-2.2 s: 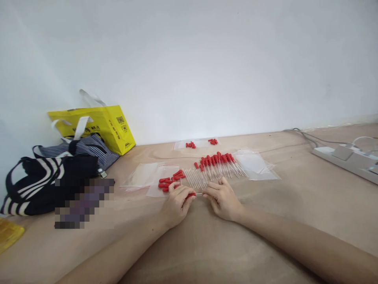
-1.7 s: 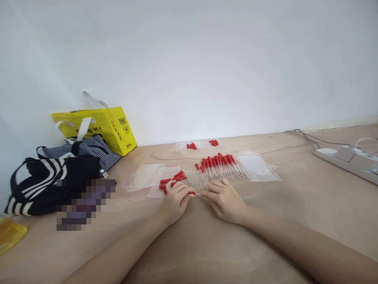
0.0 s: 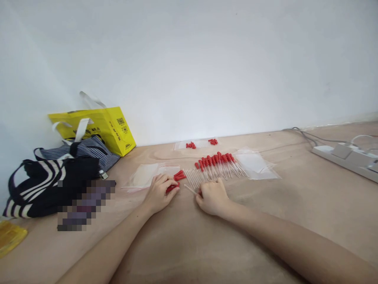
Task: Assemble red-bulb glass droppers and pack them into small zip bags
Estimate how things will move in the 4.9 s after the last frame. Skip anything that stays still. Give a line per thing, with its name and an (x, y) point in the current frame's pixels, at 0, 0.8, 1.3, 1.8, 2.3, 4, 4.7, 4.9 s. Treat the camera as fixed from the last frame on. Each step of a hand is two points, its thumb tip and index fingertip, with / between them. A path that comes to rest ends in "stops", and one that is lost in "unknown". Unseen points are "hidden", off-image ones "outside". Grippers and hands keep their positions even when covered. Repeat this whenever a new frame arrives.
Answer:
red rubber bulb: (171, 188) (188, 193) (191, 192) (191, 198) (192, 200) (198, 165) hidden hidden
glass dropper tube: (191, 190) (207, 194) (203, 193) (203, 198) (202, 199) hidden hidden hidden
glass dropper tube: hidden hidden hidden hidden hidden hidden (209, 177) (220, 182)
left hand: (177, 188)/(178, 187) (190, 195)/(191, 195) (193, 193)/(194, 193) (196, 197)/(196, 200) (197, 200)/(197, 203) (177, 187)/(178, 181) (179, 180)/(181, 179) (178, 179)/(180, 179)
right hand: (199, 195)/(202, 197) (214, 192)/(215, 195) (210, 197)/(208, 200) (209, 198)/(206, 201) (206, 198)/(203, 202) (204, 174)/(205, 176) (213, 179)/(217, 185) (224, 185)/(225, 188)

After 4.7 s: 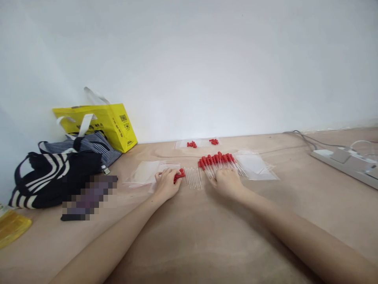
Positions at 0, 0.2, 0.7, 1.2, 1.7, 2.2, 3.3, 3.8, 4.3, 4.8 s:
red rubber bulb: (177, 177) (178, 175) (191, 190) (189, 188) (193, 193) (195, 194) (195, 195) (192, 191) (197, 164) hidden
glass dropper tube: (209, 176) (219, 181) (208, 187) (201, 191) (202, 194) (202, 194) (202, 195) (202, 191) hidden hidden
left hand: (179, 178)/(181, 177) (178, 177)/(181, 177) (188, 190)/(193, 186) (192, 189)/(194, 190) (195, 194)/(195, 196) (197, 194)/(198, 195) (196, 196)/(198, 197) (194, 193)/(196, 188) (174, 184)/(175, 181) (171, 183)/(175, 183)
right hand: (212, 178)/(216, 184) (223, 184)/(224, 187) (214, 190)/(210, 192) (206, 195)/(203, 198) (208, 194)/(204, 196) (205, 194)/(204, 197) (206, 194)/(205, 198) (204, 193)/(203, 196) (204, 174)/(201, 171) (202, 174)/(201, 171)

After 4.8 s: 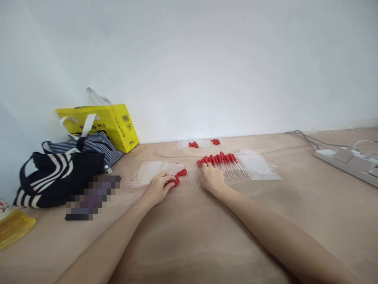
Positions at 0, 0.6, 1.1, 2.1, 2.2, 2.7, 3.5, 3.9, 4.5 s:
red rubber bulb: (172, 181) (187, 184) (189, 187) (192, 186) (193, 186) (195, 192) (197, 195) (194, 192) (198, 196)
glass dropper tube: hidden hidden (205, 173) (203, 188) (203, 188) (204, 192) (204, 195) (204, 192) (206, 196)
left hand: (174, 183)/(178, 182) (184, 186)/(189, 183) (188, 190)/(191, 188) (194, 188)/(196, 186) (194, 187)/(196, 187) (196, 192)/(199, 195) (198, 195)/(200, 200) (199, 193)/(200, 189) (200, 195)/(202, 196)
right hand: (204, 173)/(204, 170) (200, 177)/(203, 177) (208, 175)/(209, 182) (213, 193)/(206, 192) (212, 194)/(205, 193) (219, 192)/(211, 197) (215, 198)/(205, 198) (209, 193)/(206, 193) (211, 195)/(211, 198)

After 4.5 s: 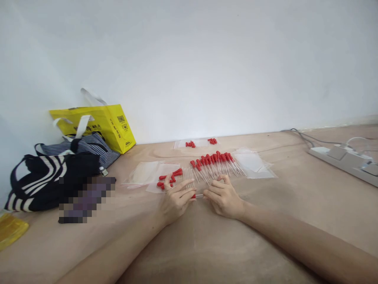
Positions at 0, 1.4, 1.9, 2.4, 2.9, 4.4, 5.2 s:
red rubber bulb: (193, 196) (193, 164) (194, 164) hidden hidden hidden hidden
glass dropper tube: hidden hidden hidden (193, 178) (208, 191) (199, 192) (201, 193)
left hand: (196, 195)/(198, 196) (173, 184)/(174, 181) (172, 183)/(173, 179) (166, 177)/(174, 175) (167, 175)/(175, 175) (192, 192)/(193, 194) (193, 193)/(197, 192)
right hand: (207, 195)/(206, 197) (196, 171)/(196, 173) (197, 172)/(199, 175) (198, 173)/(200, 177) (219, 190)/(219, 193) (210, 194)/(204, 197) (206, 195)/(205, 195)

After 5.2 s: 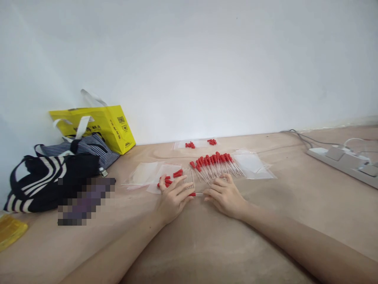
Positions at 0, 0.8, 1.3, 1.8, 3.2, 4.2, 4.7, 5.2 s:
red rubber bulb: (192, 195) (193, 185) (194, 165) hidden hidden hidden hidden hidden
red rubber bulb: hidden hidden hidden hidden (177, 166) (191, 193) stops
glass dropper tube: hidden hidden hidden hidden (213, 183) (203, 195) stops
left hand: (193, 194)/(197, 192) (189, 191)/(190, 178) (174, 188)/(173, 181) (174, 180)/(174, 180) (182, 168)/(181, 169) (193, 194)/(194, 194) (196, 198)/(196, 200) (194, 198)/(194, 195)
right hand: (206, 196)/(205, 196) (207, 189)/(208, 192) (199, 169)/(201, 171) (193, 172)/(196, 174) (217, 186)/(218, 191) (209, 198)/(207, 201) (210, 197)/(205, 200) (206, 195)/(204, 196)

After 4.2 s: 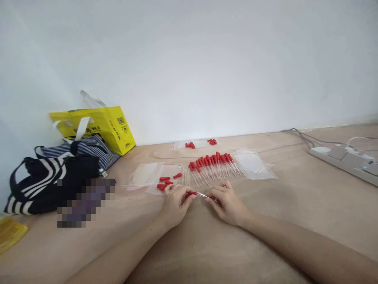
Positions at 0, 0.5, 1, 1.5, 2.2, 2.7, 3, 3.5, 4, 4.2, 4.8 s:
red rubber bulb: (191, 194) (192, 199) (192, 196) (196, 174) (196, 166) hidden hidden hidden hidden hidden hidden
glass dropper tube: (203, 196) (202, 199) (203, 196) (207, 182) (202, 174) hidden hidden hidden hidden hidden hidden
red rubber bulb: (178, 176) (178, 176) (178, 176) (178, 176) (178, 176) (178, 176) (179, 174) (184, 179) (190, 187) stops
glass dropper tube: hidden hidden hidden hidden hidden hidden hidden (212, 183) (203, 187) (204, 185) (196, 201)
left hand: (193, 195)/(194, 195) (195, 199)/(196, 201) (194, 199)/(194, 197) (183, 192)/(187, 181) (176, 189)/(176, 179) (172, 180)/(173, 177) (180, 176)/(182, 170) (184, 181)/(185, 179) (189, 188)/(187, 188) (189, 186)/(186, 186) (192, 191)/(195, 188)
right hand: (209, 199)/(207, 202) (210, 198)/(205, 201) (206, 196)/(204, 197) (211, 186)/(211, 188) (203, 172)/(202, 172) (194, 178)/(196, 181) (194, 176)/(197, 178) (225, 188)/(211, 182) (212, 192)/(208, 194) (213, 191)/(208, 193) (206, 202)/(203, 205)

